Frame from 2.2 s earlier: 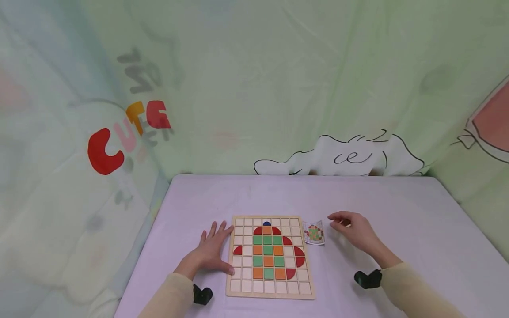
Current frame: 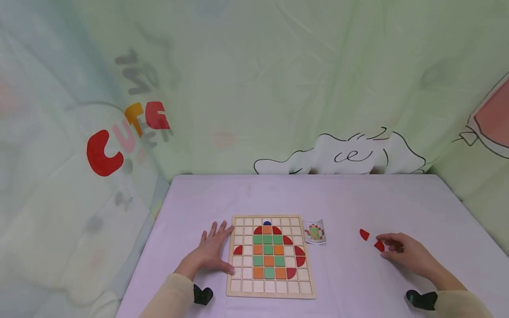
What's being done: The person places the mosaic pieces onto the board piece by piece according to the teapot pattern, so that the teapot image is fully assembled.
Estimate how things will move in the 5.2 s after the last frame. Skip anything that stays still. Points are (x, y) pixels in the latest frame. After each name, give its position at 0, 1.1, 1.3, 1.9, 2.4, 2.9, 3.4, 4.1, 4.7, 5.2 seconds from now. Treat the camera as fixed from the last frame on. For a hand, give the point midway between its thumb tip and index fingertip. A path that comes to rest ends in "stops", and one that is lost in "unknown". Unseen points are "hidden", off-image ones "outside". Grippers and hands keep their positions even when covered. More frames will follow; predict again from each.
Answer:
red quarter-circle mosaic piece: (379, 246) (328, 238) (312, 239) (271, 243) (255, 247) (249, 251) stops
right hand: (390, 245) (339, 237) (322, 238) (282, 243) (265, 248) (257, 252) (259, 251) (259, 251) (257, 250) (270, 243)

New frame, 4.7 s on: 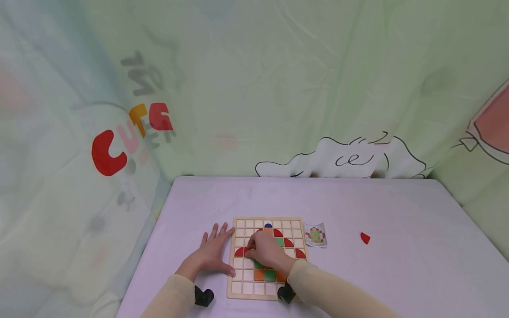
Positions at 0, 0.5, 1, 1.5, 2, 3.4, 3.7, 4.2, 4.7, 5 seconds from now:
red quarter-circle mosaic piece: (365, 238) (365, 238) (365, 238) (365, 238) (364, 237) (360, 245) (359, 244) (344, 242) (284, 257) (263, 260)
right hand: (257, 252) (271, 245) (345, 224) (380, 226) (374, 239) (370, 245) (370, 246) (355, 246) (295, 258) (273, 262)

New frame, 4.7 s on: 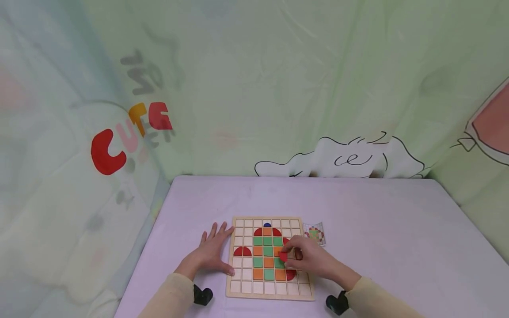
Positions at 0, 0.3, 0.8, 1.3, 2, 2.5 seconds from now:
red quarter-circle mosaic piece: (283, 256) (262, 259) (249, 262) stops
right hand: (293, 257) (272, 262) (259, 264) stops

